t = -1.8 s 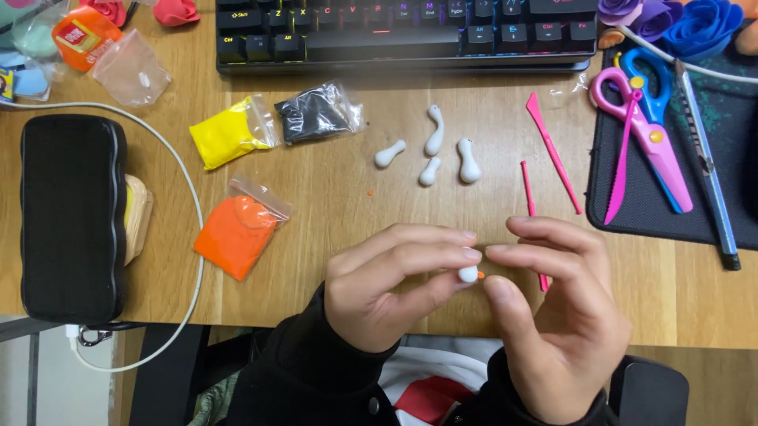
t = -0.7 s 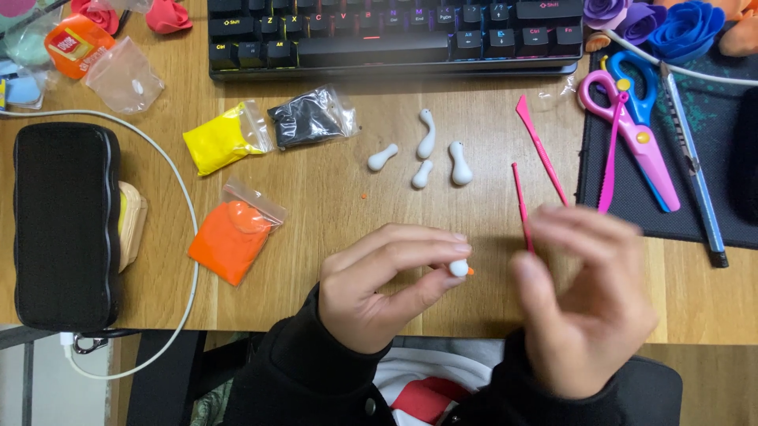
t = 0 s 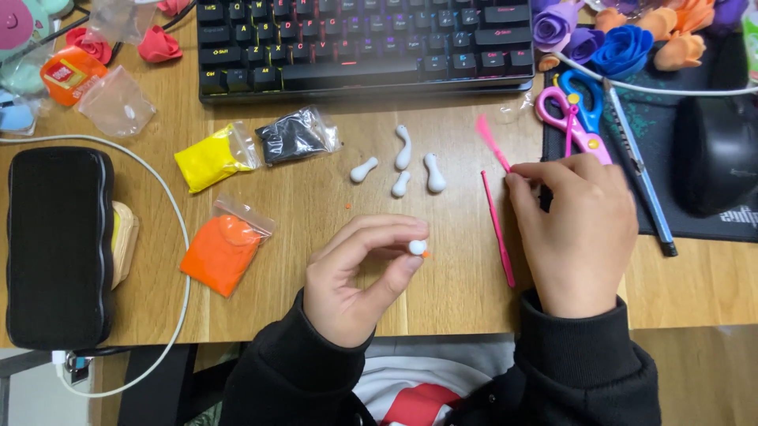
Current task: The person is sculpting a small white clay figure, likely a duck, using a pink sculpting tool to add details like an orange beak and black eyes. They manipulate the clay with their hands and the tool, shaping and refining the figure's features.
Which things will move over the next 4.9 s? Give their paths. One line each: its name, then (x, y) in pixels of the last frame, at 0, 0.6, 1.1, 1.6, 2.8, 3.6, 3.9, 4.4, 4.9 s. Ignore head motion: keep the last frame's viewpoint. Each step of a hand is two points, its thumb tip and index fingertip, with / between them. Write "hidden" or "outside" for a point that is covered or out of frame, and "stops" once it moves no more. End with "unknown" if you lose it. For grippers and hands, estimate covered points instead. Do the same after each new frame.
white clay duck with orange beak: (418, 247) (402, 230) (395, 232) (403, 230) (403, 233) (394, 228) stops
magenta serrated sculpting knife: (570, 131) (570, 131) (585, 175) (510, 297) (449, 278) (434, 279) (420, 287) stops
pink angled-blade sculpting tool: (503, 162) (514, 183) stops
left hand: (415, 258)/(422, 238) (390, 242)/(406, 211) (381, 238)/(379, 228) (387, 241)/(381, 236) (383, 238)/(401, 227) (390, 237)/(399, 222) (396, 240)/(403, 225) (394, 241)/(398, 225) (395, 242)/(394, 229)
right hand: (517, 177)/(519, 172) (568, 194)/(579, 193) (595, 183)/(590, 193) (510, 265)/(526, 243) (470, 267)/(484, 270) (454, 274)/(480, 269) (436, 277)/(456, 285) (435, 274)/(451, 278) (432, 274)/(448, 281)

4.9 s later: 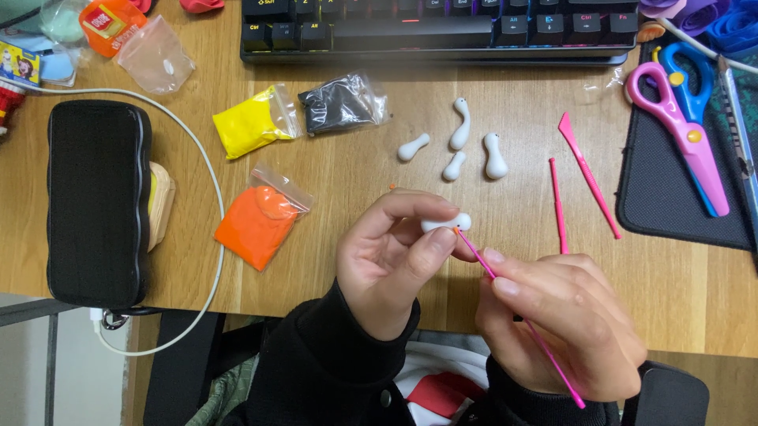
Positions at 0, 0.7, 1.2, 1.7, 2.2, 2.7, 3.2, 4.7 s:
magenta serrated sculpting knife: (522, 317) (521, 318) (523, 321) (527, 321) (528, 323) (567, 305) (572, 298) (495, 326)
left hand: (449, 234)/(449, 218) (449, 234)/(450, 228) (446, 233)/(447, 231) (447, 234)/(448, 231) (436, 224)/(442, 198) (445, 226)/(450, 196) (455, 231)/(447, 206) (412, 224)/(435, 228)
right hand: (488, 273)/(510, 286) (489, 275)/(507, 284) (487, 277)/(508, 291) (495, 274)/(514, 288) (493, 279)/(512, 293) (528, 276)/(561, 271) (541, 269)/(569, 272) (465, 278)/(475, 290)

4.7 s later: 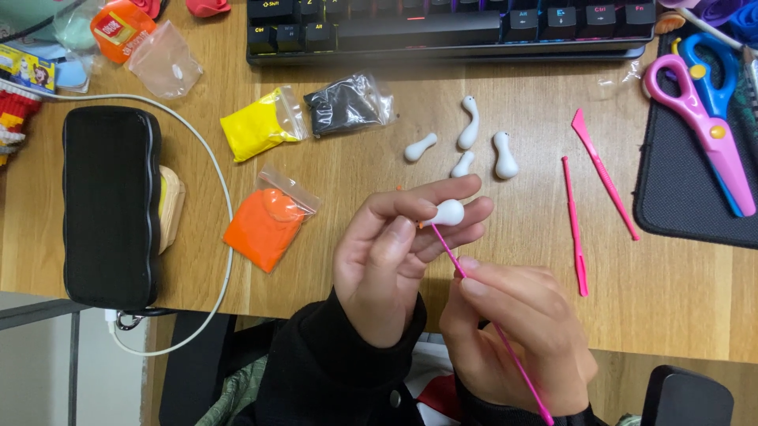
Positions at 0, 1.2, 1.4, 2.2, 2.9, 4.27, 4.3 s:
magenta serrated sculpting knife: (494, 324) (482, 318) (480, 318) (478, 317) (485, 313) (561, 291) (571, 289)
left hand: (409, 220)/(432, 224) (413, 217)/(447, 208) (412, 219)/(447, 210) (416, 219)/(451, 210) (414, 219)/(452, 210) (434, 230)/(462, 195) (436, 230)/(464, 194)
right hand: (465, 274)/(473, 287) (450, 271)/(460, 284) (446, 276)/(459, 285) (450, 274)/(459, 283) (458, 271)/(465, 279) (532, 262)/(552, 268) (542, 261)/(562, 265)

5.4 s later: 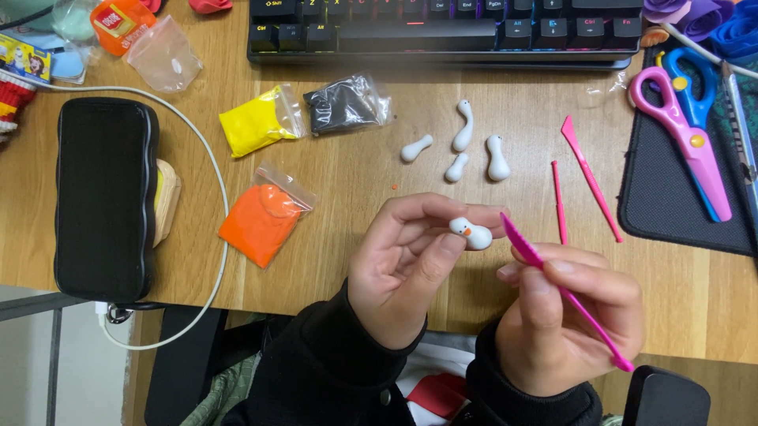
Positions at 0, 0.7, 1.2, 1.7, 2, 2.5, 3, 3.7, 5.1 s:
white clay duck with orange beak: (470, 232) (458, 228) (456, 228) (457, 229) (457, 230) (456, 231) (455, 232) (456, 233) (459, 223)
magenta serrated sculpting knife: (564, 291) (544, 309) (537, 309) (539, 309) (539, 309) (538, 310) (538, 313) (538, 314) (557, 279)
right hand: (538, 266)/(553, 273) (514, 283)/(527, 290) (508, 281)/(521, 289) (512, 283)/(526, 290) (509, 283)/(525, 290) (511, 281)/(525, 292) (507, 286)/(528, 299) (507, 286)/(528, 302) (527, 268)/(544, 260)

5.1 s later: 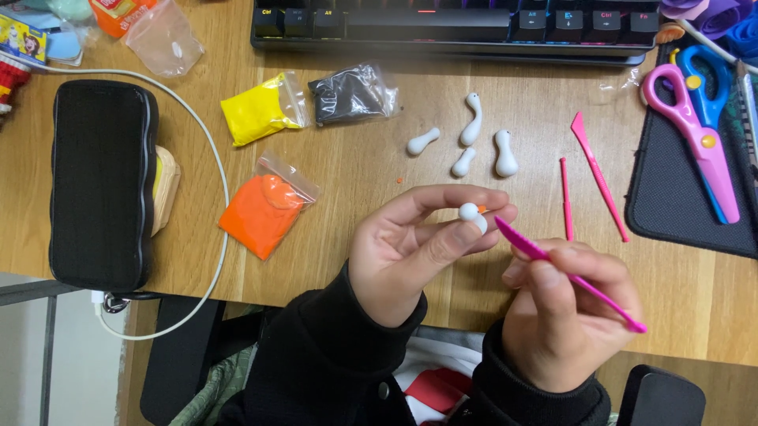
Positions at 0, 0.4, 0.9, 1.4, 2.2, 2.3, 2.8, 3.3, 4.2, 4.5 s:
white clay duck with orange beak: (473, 217) (490, 131) (491, 155) (490, 156) (498, 167) (500, 168) (506, 172) (500, 162) (548, 121) (541, 105)
magenta serrated sculpting knife: (570, 276) (641, 197) (594, 222) (586, 221) (593, 265) (590, 265) (591, 265) (627, 248) (634, 205) (666, 264)
left hand: (476, 228)/(485, 207) (488, 148)/(501, 112) (487, 164)/(503, 138) (484, 162)/(506, 140) (483, 165)/(521, 143) (488, 168)/(521, 146) (494, 171)/(523, 149) (486, 162)/(519, 137) (545, 126)/(556, 92) (537, 108)/(548, 73)
right hand: (539, 264)/(556, 257) (618, 192)/(634, 184) (559, 208)/(574, 205) (550, 204)/(567, 199) (559, 230)/(585, 242) (554, 229)/(579, 242) (560, 226)/(584, 242) (601, 220)/(624, 225) (605, 259)/(637, 217) (592, 220)/(610, 197)

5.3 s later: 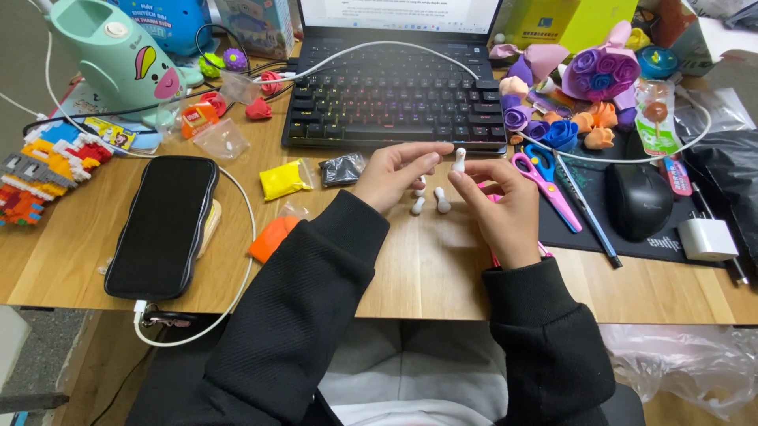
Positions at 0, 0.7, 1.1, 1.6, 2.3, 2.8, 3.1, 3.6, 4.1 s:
white clay duck with orange beak: (458, 162) (445, 172) (442, 174) (442, 176) (447, 181) (448, 184) (441, 188) (425, 179) (427, 184)
thin pink rod sculpting tool: (494, 259) (494, 259) (494, 259) (494, 259) (494, 259) (494, 259) (494, 259) (476, 230) (521, 203)
left hand: (438, 157)/(448, 144) (442, 152)/(455, 157) (442, 153)/(455, 158) (444, 158)/(457, 168) (445, 162)/(457, 167) (439, 185)/(442, 165) (441, 187)/(449, 180) (427, 188)/(429, 170) (430, 191)/(433, 175)
right hand: (451, 173)/(457, 165) (441, 183)/(445, 171) (439, 186)/(445, 177) (438, 188)/(444, 180) (442, 192)/(449, 184) (444, 196)/(452, 185) (445, 207)/(449, 190) (480, 225)/(484, 224) (524, 193)/(522, 194)

